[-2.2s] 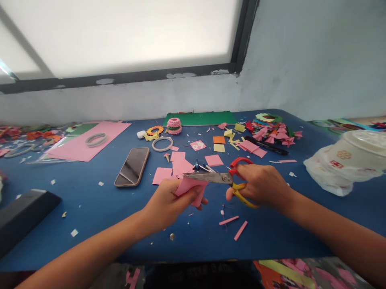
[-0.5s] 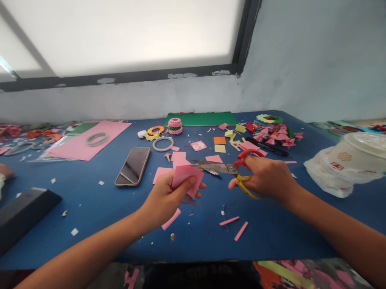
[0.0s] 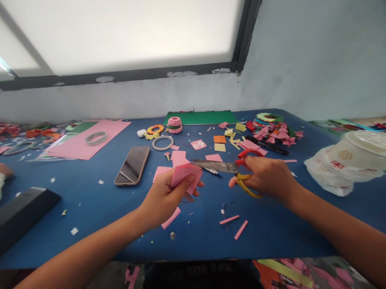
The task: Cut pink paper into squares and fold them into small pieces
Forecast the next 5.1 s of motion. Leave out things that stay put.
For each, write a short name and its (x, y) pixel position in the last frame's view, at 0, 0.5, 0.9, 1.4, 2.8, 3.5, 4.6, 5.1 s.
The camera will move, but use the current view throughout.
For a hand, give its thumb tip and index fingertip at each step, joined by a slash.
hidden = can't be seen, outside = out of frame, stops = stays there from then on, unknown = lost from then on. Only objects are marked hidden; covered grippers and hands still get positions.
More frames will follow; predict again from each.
red and yellow scissors: (231, 168) (231, 169) (231, 169) (231, 170) (227, 175) (226, 176) (237, 157) (235, 157)
stack of pink paper: (187, 177) (187, 177) (188, 178) (189, 180) (195, 188) (196, 189) (167, 208) (167, 208)
left hand: (195, 176)/(200, 179) (194, 177)/(199, 185) (193, 182)/(200, 184) (197, 183)/(203, 187) (202, 189)/(210, 195) (202, 190)/(211, 195) (182, 167)/(179, 182) (164, 183)/(166, 164)
right hand: (230, 176)/(245, 168) (231, 176)/(247, 170) (231, 176)/(247, 169) (231, 178)/(247, 169) (225, 187)/(242, 174) (225, 185)/(241, 176) (233, 164)/(241, 168) (232, 163)/(242, 166)

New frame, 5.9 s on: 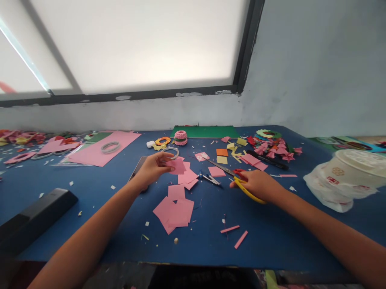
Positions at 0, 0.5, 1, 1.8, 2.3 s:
red and yellow scissors: (231, 173) (230, 176) (229, 177) (233, 172) (236, 167)
loose bunch of pink paper squares: (188, 177) (188, 177) (188, 178) (168, 174) (167, 188)
left hand: (176, 168)/(174, 158) (181, 165)/(180, 160) (190, 187)/(189, 168) (173, 159)/(164, 171) (177, 162)/(176, 164)
right hand: (231, 180)/(239, 184) (229, 184)/(240, 188) (228, 185)/(239, 189) (234, 180)/(244, 180) (241, 173)/(243, 168)

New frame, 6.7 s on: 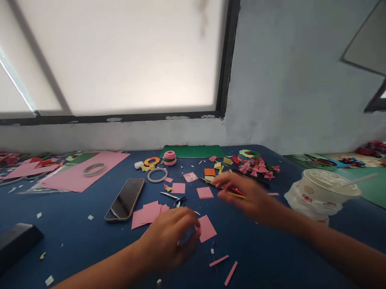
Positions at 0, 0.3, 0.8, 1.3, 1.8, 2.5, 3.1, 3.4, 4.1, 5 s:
left hand: (195, 229)/(194, 223) (203, 232)/(198, 216) (203, 241)/(201, 216) (195, 224)/(203, 215) (193, 217)/(200, 214) (195, 222)/(200, 225) (197, 229)/(202, 230) (198, 229)/(202, 230) (191, 223)/(198, 226) (201, 222)/(202, 219)

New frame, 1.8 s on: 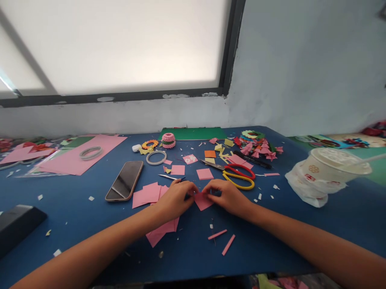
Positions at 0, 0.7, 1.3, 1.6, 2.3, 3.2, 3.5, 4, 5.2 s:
red and yellow scissors: (224, 169) (224, 169) (224, 169) (224, 169) (224, 169) (224, 169) (223, 170) (225, 154) (198, 188)
small pink paper square: (203, 200) (200, 203) (201, 201) (201, 202) (203, 204) (204, 203) (198, 184) (183, 180) (174, 170)
left hand: (190, 196)/(197, 194) (192, 200)/(198, 203) (194, 206)/(200, 208) (195, 207)/(199, 208) (188, 202)/(196, 204) (199, 200)/(200, 197) (195, 183)/(193, 182) (183, 178)/(180, 179) (174, 178)/(178, 163)
right hand: (207, 195)/(202, 195) (208, 210)/(200, 212) (209, 210)/(200, 212) (210, 211)/(200, 212) (214, 208)/(213, 214) (219, 202)/(215, 204) (235, 177)/(237, 173) (224, 168)/(227, 164) (200, 204)/(198, 204)

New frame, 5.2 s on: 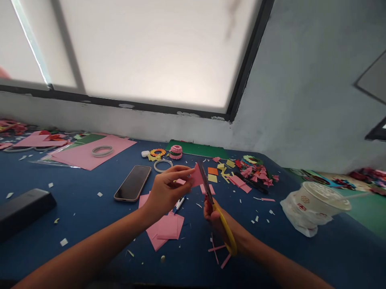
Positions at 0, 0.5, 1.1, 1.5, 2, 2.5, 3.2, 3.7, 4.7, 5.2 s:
right hand: (211, 211)/(204, 214) (211, 213)/(206, 215) (209, 209)/(209, 215) (205, 206)/(211, 216) (211, 214)/(209, 216) (208, 217)/(208, 216) (203, 213)/(210, 217) (202, 214)/(211, 216) (207, 217)/(210, 216) (203, 212)/(213, 216)

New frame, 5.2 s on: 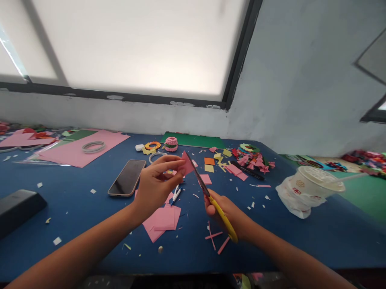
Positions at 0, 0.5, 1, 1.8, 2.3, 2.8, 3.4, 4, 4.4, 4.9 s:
red and yellow scissors: (206, 191) (206, 190) (207, 190) (206, 192) (208, 184) (209, 185) (211, 177) (211, 177) (225, 169) (223, 172)
small pink paper square: (187, 165) (187, 164) (189, 166) (189, 166) (185, 171) (189, 189) (206, 233) (203, 200) (202, 202) (201, 203)
left hand: (185, 172)/(187, 163) (185, 172)/(187, 163) (187, 174)/(191, 165) (188, 176)/(191, 167) (184, 174)/(184, 168) (181, 176)/(189, 179) (206, 248)/(212, 231) (197, 204)/(199, 204) (204, 208)/(204, 206) (204, 199)/(208, 197)
right hand: (197, 203)/(207, 207) (199, 202)/(208, 207) (199, 205)/(205, 205) (200, 204)/(206, 207) (204, 197)/(208, 202) (215, 203)/(209, 204) (207, 190)/(208, 196) (210, 186)/(209, 196) (209, 193)/(218, 190) (232, 187)/(214, 196)

